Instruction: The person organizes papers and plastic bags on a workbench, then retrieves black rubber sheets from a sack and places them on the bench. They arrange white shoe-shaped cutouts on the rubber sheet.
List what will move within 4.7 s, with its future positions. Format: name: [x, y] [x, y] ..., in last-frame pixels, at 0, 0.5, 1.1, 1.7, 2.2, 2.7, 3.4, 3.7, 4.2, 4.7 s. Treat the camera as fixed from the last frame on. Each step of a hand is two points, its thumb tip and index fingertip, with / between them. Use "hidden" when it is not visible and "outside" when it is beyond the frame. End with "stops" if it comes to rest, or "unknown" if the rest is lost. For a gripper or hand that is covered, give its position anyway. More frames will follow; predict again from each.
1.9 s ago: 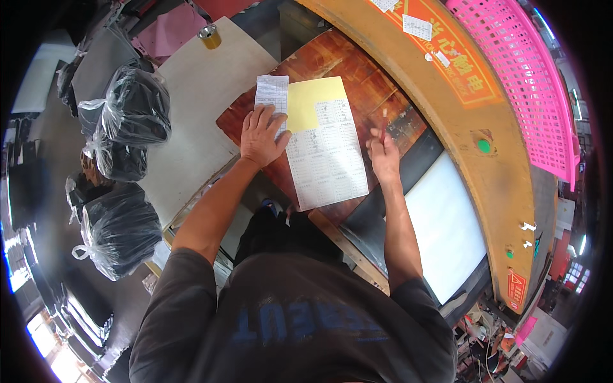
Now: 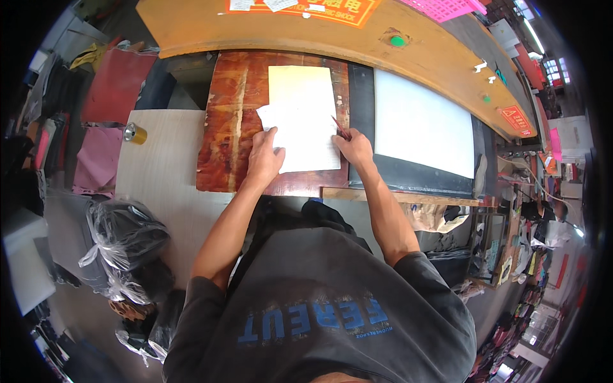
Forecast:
yellow label backing sheet: [305, 117] [309, 111] [309, 112] [309, 112] [309, 112] [308, 115] [268, 143] [237, 171] [222, 186] [229, 212]
small white paper slip: [278, 129] [287, 137] [287, 137] [287, 137] [287, 137] [280, 139] [273, 175] [247, 204] [222, 248] [265, 321]
red pen: [338, 125] [328, 134] [307, 182] [330, 130] [347, 114] [335, 113] [301, 127] [265, 153] hidden hidden
left hand: [280, 146]/[274, 128] [286, 152]/[280, 148] [297, 181]/[299, 182] outside outside [267, 143]/[251, 143] [271, 172]/[263, 174] [243, 209]/[236, 209] [222, 263]/[223, 257] [270, 329]/[269, 324]
right hand: [337, 136]/[345, 137] [333, 151]/[330, 155] [309, 188]/[307, 192] [329, 143]/[324, 144] [343, 128]/[341, 129] [327, 123]/[331, 128] [296, 145]/[301, 144] [269, 173]/[267, 170] [246, 176]/[239, 169] [247, 196]/[241, 189]

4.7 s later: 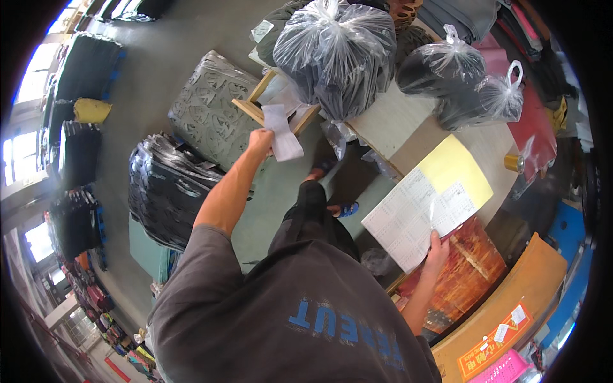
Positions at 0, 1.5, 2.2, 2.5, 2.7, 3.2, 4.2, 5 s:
yellow label backing sheet: [428, 201] outside outside stops
left hand: [271, 135]/[276, 135] [320, 169]/[318, 169] [331, 186]/[329, 180] [342, 178]/[339, 179] [350, 166]/[347, 168] [365, 188]/[359, 185] [325, 347]/[323, 340] [267, 324]/[271, 320]
right hand: [435, 234]/[438, 226] outside outside outside unknown

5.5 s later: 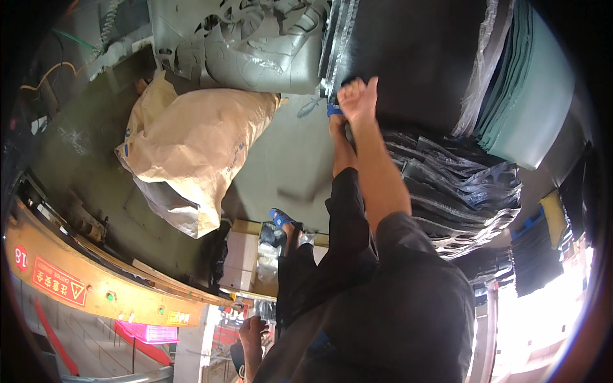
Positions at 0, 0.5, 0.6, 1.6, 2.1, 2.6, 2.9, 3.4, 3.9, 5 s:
yellow label backing sheet: [135, 320] [135, 320] [135, 320] [135, 320] [135, 320] [135, 320] [136, 317] [135, 315] [172, 357] [248, 322]
pink plastic basket: [148, 332] [148, 332] [148, 332] [148, 332] [148, 332] [152, 331] [150, 331] [149, 332] [155, 339] [166, 336]
left hand: [255, 316]/[259, 318] [267, 302]/[272, 304] [272, 297]/[277, 299] [277, 275]/[280, 273] [226, 315]/[229, 313] [157, 345]/[159, 342] [146, 321]/[151, 325] [145, 320]/[145, 317] [182, 360]/[179, 359] [247, 325]/[248, 322]
right hand: [373, 76]/[359, 85] [372, 92]/[360, 103] [380, 88]/[367, 101] [277, 203]/[280, 204] [161, 351]/[157, 350] [151, 338]/[149, 339] [151, 337]/[150, 339] [152, 338]/[151, 339] [163, 353]/[154, 351] [246, 323]/[246, 321]

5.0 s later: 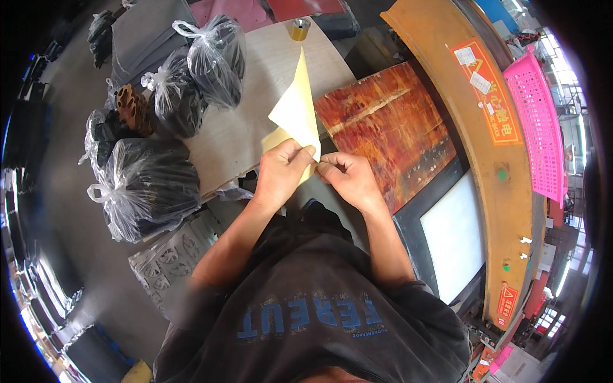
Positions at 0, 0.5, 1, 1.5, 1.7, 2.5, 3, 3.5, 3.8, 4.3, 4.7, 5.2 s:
yellow label backing sheet: [295, 115] [317, 120] [307, 137] [292, 153] [297, 147] [253, 197] [229, 220] [220, 225] [223, 230] [256, 187] [289, 168] [269, 174]
white label sticker: hidden hidden hidden hidden hidden [300, 209] [135, 162] [137, 190] [140, 191] [140, 191] [140, 191] [135, 195]
left hand: [310, 149]/[308, 156] [330, 163]/[320, 169] [330, 175]/[321, 180] [318, 185]/[316, 185] [320, 188]/[316, 189] [261, 219]/[264, 215] [226, 236]/[232, 234] [217, 240]/[224, 240] [220, 242]/[226, 241] [237, 224]/[251, 208] [187, 193]/[181, 193] [107, 205]/[110, 213]
right hand: [322, 166]/[320, 166] [338, 171]/[331, 174] [336, 179]/[332, 180] [334, 192]/[330, 189] [332, 195]/[331, 192] [312, 190]/[311, 194] [160, 155]/[165, 145] [146, 180]/[157, 153] [156, 191]/[168, 164] [280, 174]/[262, 176] [327, 168]/[314, 158] [278, 169]/[271, 158]

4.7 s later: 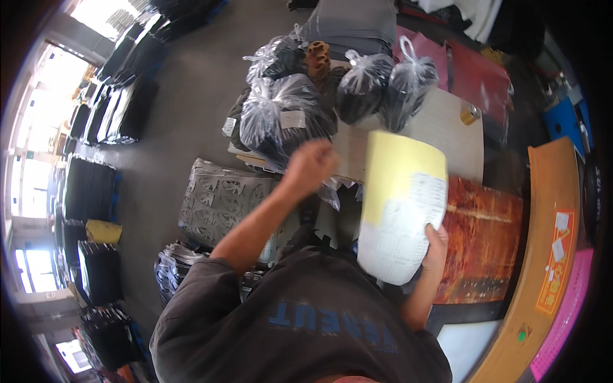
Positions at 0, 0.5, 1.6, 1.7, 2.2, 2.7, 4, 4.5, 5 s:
yellow label backing sheet: [402, 206] [382, 194] [390, 239] [392, 243] [391, 271] [380, 251] hidden hidden hidden
tied clear bag of dark pieces: [285, 120] [284, 119] [206, 140] [208, 140] [233, 149] [236, 151] hidden hidden hidden
white label sticker: [293, 119] [290, 118] [204, 148] [206, 148] [239, 154] [242, 155] hidden hidden hidden
left hand: [330, 154]/[323, 150] [259, 101]/[256, 109] [191, 152]/[188, 157] [194, 152]/[192, 157] [229, 157]/[228, 159] [227, 171]/[226, 173] [401, 227]/[397, 226] [424, 309]/[420, 306] outside
right hand: [430, 227]/[425, 214] [401, 198]/[400, 188] [392, 255]/[400, 253] [394, 260]/[402, 259] [386, 278]/[394, 289] [373, 271]/[383, 273] unknown

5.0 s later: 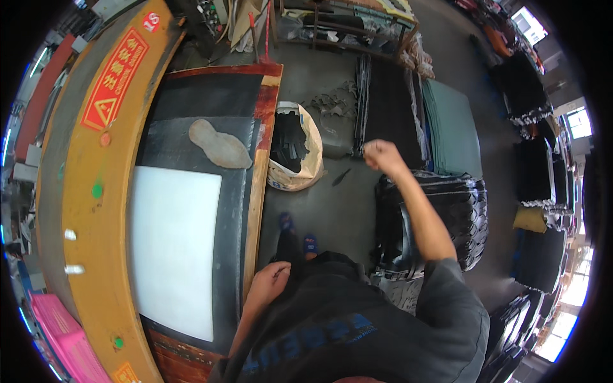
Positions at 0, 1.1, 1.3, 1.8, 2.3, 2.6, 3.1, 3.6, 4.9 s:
brown paper sack of black pieces: [293, 146] [283, 153] [279, 158] [279, 158] [279, 158] [279, 158] [279, 158] [297, 160] [302, 162]
black rubber scrap: [341, 177] [341, 177] [341, 177] [341, 184] [344, 174] [342, 178] [348, 144] hidden hidden
left hand: [287, 269]/[288, 263] [302, 169]/[303, 173] [334, 189]/[335, 192] [308, 212]/[305, 214] [299, 226]/[296, 231] [296, 233]/[295, 238] [307, 286]/[311, 289] [275, 173]/[259, 178] [299, 196]/[294, 198]
right hand: [363, 148]/[363, 154] [343, 173]/[341, 175] [338, 190]/[338, 193] [334, 189]/[338, 194] [348, 180]/[352, 175] [355, 174]/[351, 176] [349, 148]/[348, 148] [300, 123]/[299, 109] [336, 134]/[334, 134]

